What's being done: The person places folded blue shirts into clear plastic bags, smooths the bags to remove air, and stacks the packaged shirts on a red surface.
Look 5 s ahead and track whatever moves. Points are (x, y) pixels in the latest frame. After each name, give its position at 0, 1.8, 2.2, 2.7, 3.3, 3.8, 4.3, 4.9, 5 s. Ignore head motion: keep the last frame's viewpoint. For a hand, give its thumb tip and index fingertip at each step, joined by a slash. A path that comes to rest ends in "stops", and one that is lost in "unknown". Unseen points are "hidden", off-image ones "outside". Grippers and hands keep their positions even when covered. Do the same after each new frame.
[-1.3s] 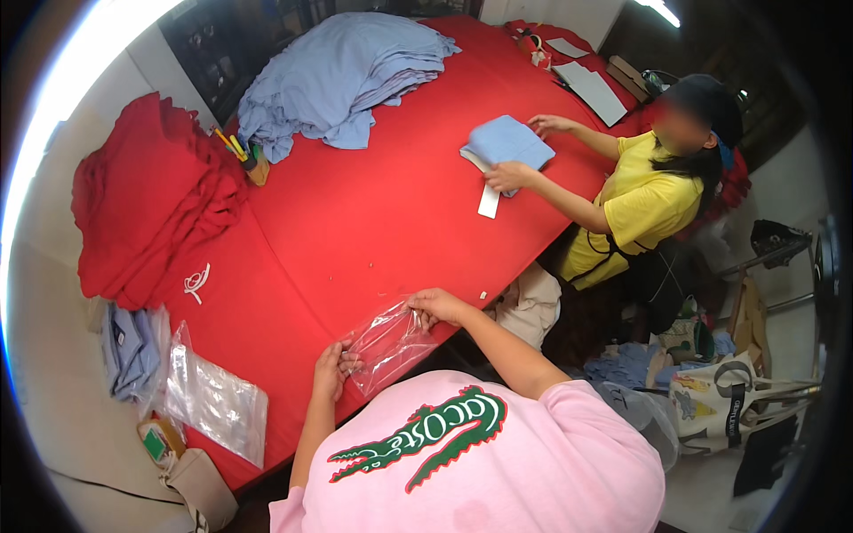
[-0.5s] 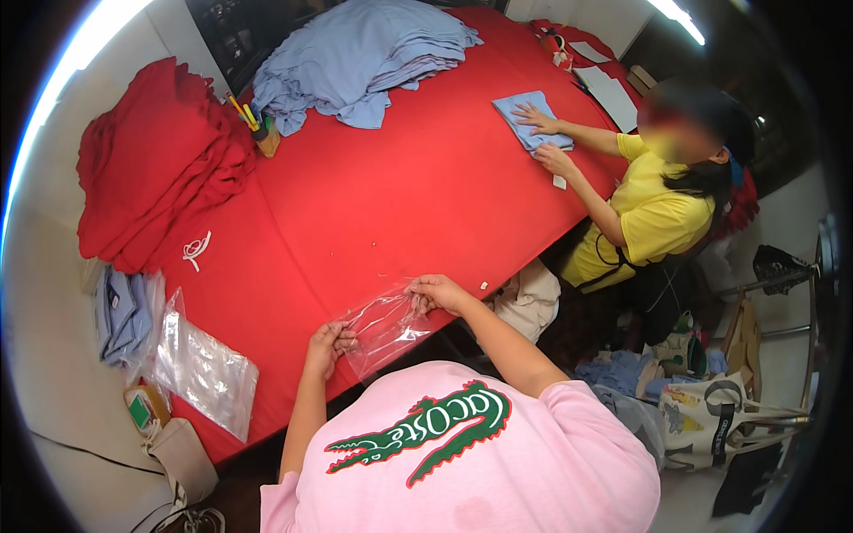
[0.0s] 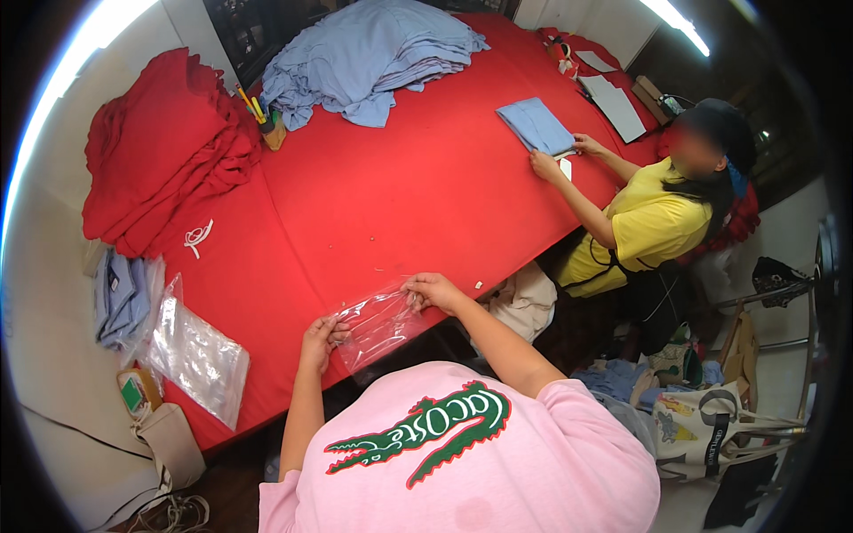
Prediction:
clear plastic bag: (376, 326) (396, 332) (430, 385) (423, 388) (425, 369) (438, 362) (429, 359) (411, 355) (409, 352)
folded blue shirt with tag: (536, 127) (536, 127) (440, 192) (384, 294) stops
left hand: (331, 318)/(338, 319) (369, 286)/(366, 284) (441, 226)/(427, 224) (371, 334)/(355, 326) (391, 380)/(387, 374) (424, 372)/(418, 351) (391, 367)/(390, 364) (348, 352)/(350, 356) (345, 345)/(347, 349)
right hand: (408, 283)/(403, 290) (432, 312)/(428, 311) (460, 371)/(454, 372) (452, 373)/(447, 373) (451, 334)/(448, 336) (456, 341)/(451, 341) (449, 310)/(447, 307) (431, 300)/(429, 298) (435, 297)/(433, 295)

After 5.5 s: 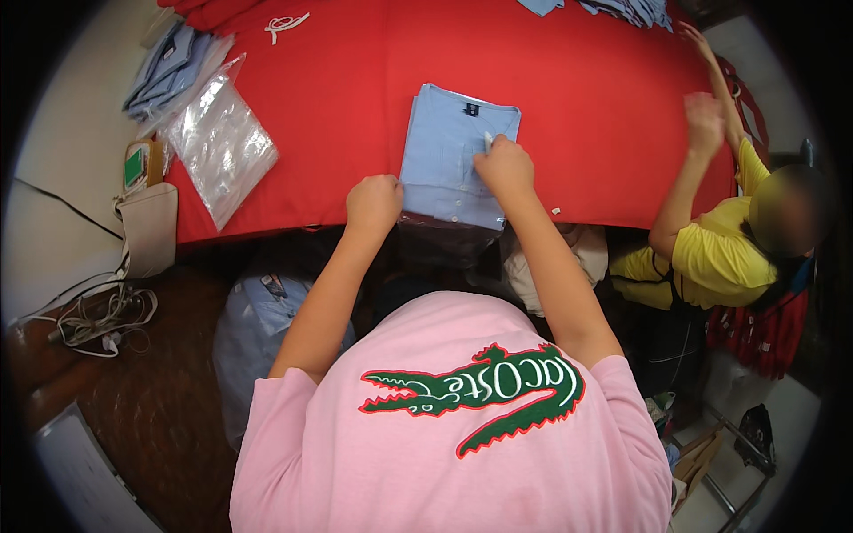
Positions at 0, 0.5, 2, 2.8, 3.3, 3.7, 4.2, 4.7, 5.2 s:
clear plastic bag: (449, 227) (450, 226) (451, 209) (454, 190) (453, 190) (448, 186) (453, 178) (440, 95) (375, 67)
folded blue shirt with tag: (458, 159) (459, 157) (458, 157) (458, 155) (456, 165) (452, 165) (454, 165) (438, 94) (376, 55)
left hand: (398, 184)/(393, 189) (402, 184)/(394, 187) (421, 158)/(411, 153) (433, 153)/(434, 150) (441, 137)/(439, 134) (433, 134)/(429, 133) (428, 104)/(423, 108) (394, 12)/(390, 15) (333, 160)/(333, 150)
right hand: (478, 156)/(497, 150) (485, 191)/(492, 179) (475, 140)/(488, 131) (488, 126)/(495, 126) (472, 109)/(470, 109) (488, 165)/(497, 160) (490, 131)/(498, 128) (500, 27)/(503, 26) (440, 154)/(439, 150)

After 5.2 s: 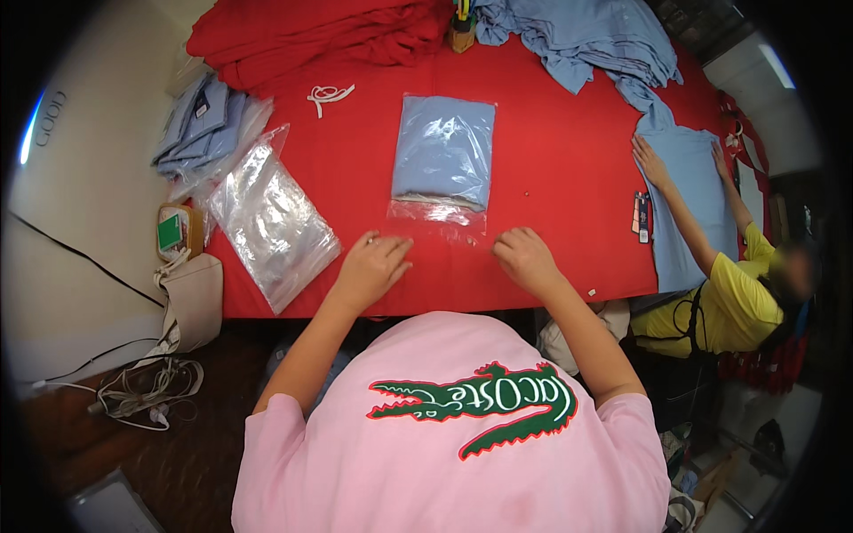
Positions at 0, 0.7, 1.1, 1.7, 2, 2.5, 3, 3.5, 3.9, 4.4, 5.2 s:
clear plastic bag: (444, 165) (440, 180) (447, 170) (447, 163) (448, 161) (452, 169) (451, 176) (457, 178) stops
folded blue shirt with tag: (444, 152) (441, 161) (443, 149) (445, 144) (445, 144) (450, 152) (450, 154) (457, 159) (457, 162) stops
left hand: (407, 258)/(406, 249) (443, 162)/(448, 133) (449, 160)/(445, 129) (449, 210)/(448, 206) (438, 181)/(445, 174) (427, 141)/(449, 135) (466, 182)/(475, 153) (454, 268)/(464, 225) (474, 286)/(484, 243) (493, 288)/(505, 248) (492, 287)/(505, 248)
right hand: (502, 251)/(503, 248) (450, 158)/(468, 130) (458, 146)/(464, 117) (448, 213)/(440, 189) (438, 175)/(436, 162) (436, 189)/(439, 189) (582, 303)/(595, 281) (518, 259)/(511, 241) (505, 258)/(510, 252) (506, 265)/(508, 260) (508, 271)/(509, 265)

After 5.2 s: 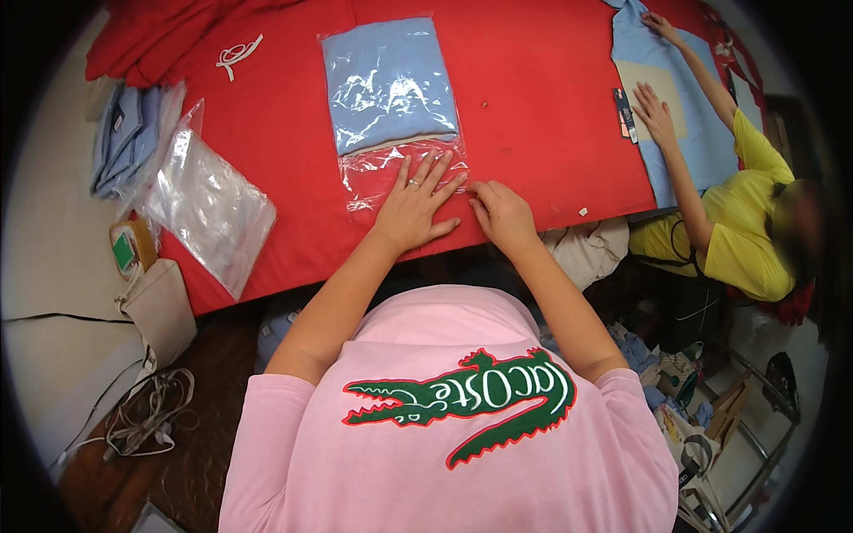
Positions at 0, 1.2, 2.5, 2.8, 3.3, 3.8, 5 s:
clear plastic bag: (395, 109) (394, 108) (401, 113) (406, 114) (400, 104) (395, 98) (399, 80)
folded blue shirt with tag: (391, 87) (390, 87) (401, 113) (406, 114) (400, 104) (395, 98) (399, 80)
left hand: (459, 221)/(466, 173) (442, 200)/(452, 169) (349, 134)/(354, 145) (356, 130)/(347, 131) (401, 116)/(410, 80) (406, 112)/(408, 79) (369, 143)/(381, 117)
right hand: (474, 200)/(474, 193) (473, 201)/(477, 190) (442, 132)/(452, 151) (452, 134)/(463, 138) (385, 126)/(393, 87) (388, 121)/(405, 78) (417, 156)/(405, 120)

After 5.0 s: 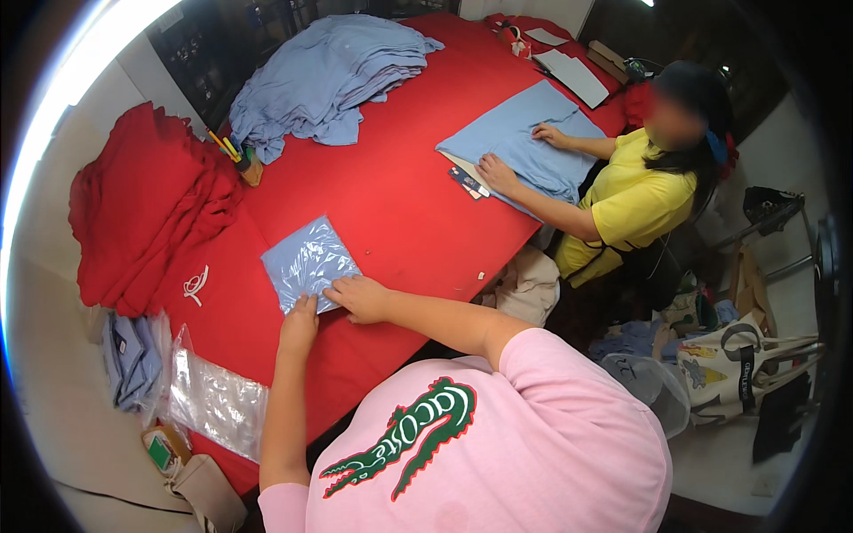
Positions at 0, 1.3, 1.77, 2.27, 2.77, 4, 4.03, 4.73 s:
clear plastic bag: (312, 265) (374, 292) (319, 322) (164, 378) (112, 346) (114, 358) stops
folded blue shirt with tag: (312, 265) (374, 292) (319, 322) (164, 378) (112, 346) (114, 358) stops
clear plastic bag: hidden hidden hidden hidden hidden (217, 404) (219, 404) (253, 385)
left hand: (315, 318)/(314, 296) (376, 340)/(380, 338) (304, 359)/(305, 343) (151, 405)/(154, 394) (100, 361)/(92, 362) (282, 426)/(286, 425) (288, 427)/(291, 426) (232, 382)/(209, 387)
right hand: (350, 312)/(328, 291) (424, 291)/(420, 292) (369, 328)/(358, 319) (318, 353)/(308, 337) (323, 351)/(314, 337) (241, 387)/(219, 389) (240, 390)/(215, 395) (319, 374)/(310, 376)

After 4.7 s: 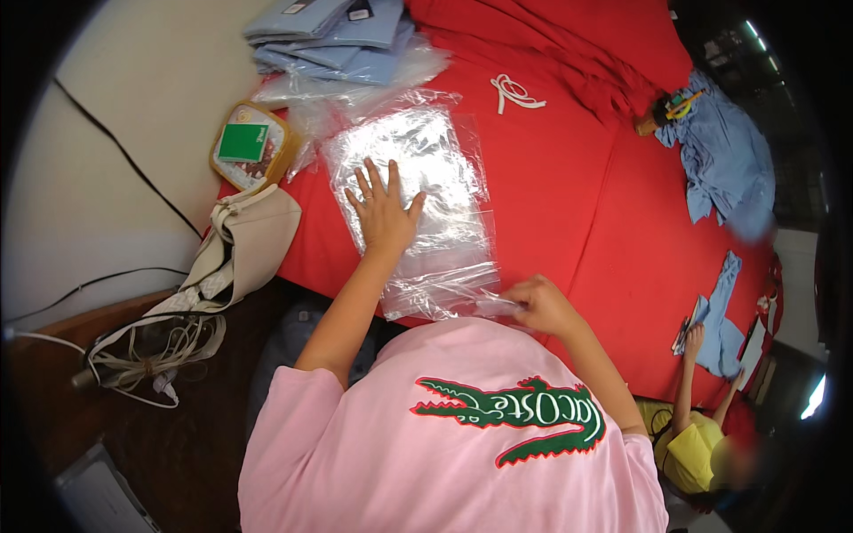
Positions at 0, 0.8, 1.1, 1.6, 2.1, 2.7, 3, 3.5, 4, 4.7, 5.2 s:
clear plastic bag: (440, 227) (587, 328) (608, 320) (593, 338) (601, 379) (585, 428) (545, 410) (541, 391) (536, 365) stops
stack of clear plastic bags: (407, 207) (393, 187) (393, 194) (409, 209) stops
left hand: (420, 193)/(387, 162) (375, 173)/(342, 147) (366, 165)/(339, 145) (576, 282)/(573, 275) (611, 335)/(613, 337) (562, 425)/(554, 425) (514, 402)/(509, 403) (515, 377)/(515, 372) (505, 358)/(503, 363) (506, 353)/(503, 360) (506, 351)/(504, 356)
right hand: (516, 312)/(505, 301) (632, 370)/(634, 366) (627, 372)/(630, 368) (579, 384)/(584, 378) (572, 411)/(580, 410) (607, 434)/(609, 432) (567, 427)/(568, 423) (576, 405)/(573, 399) (567, 363)/(559, 362) (550, 373)/(545, 369) (561, 372)/(561, 368)

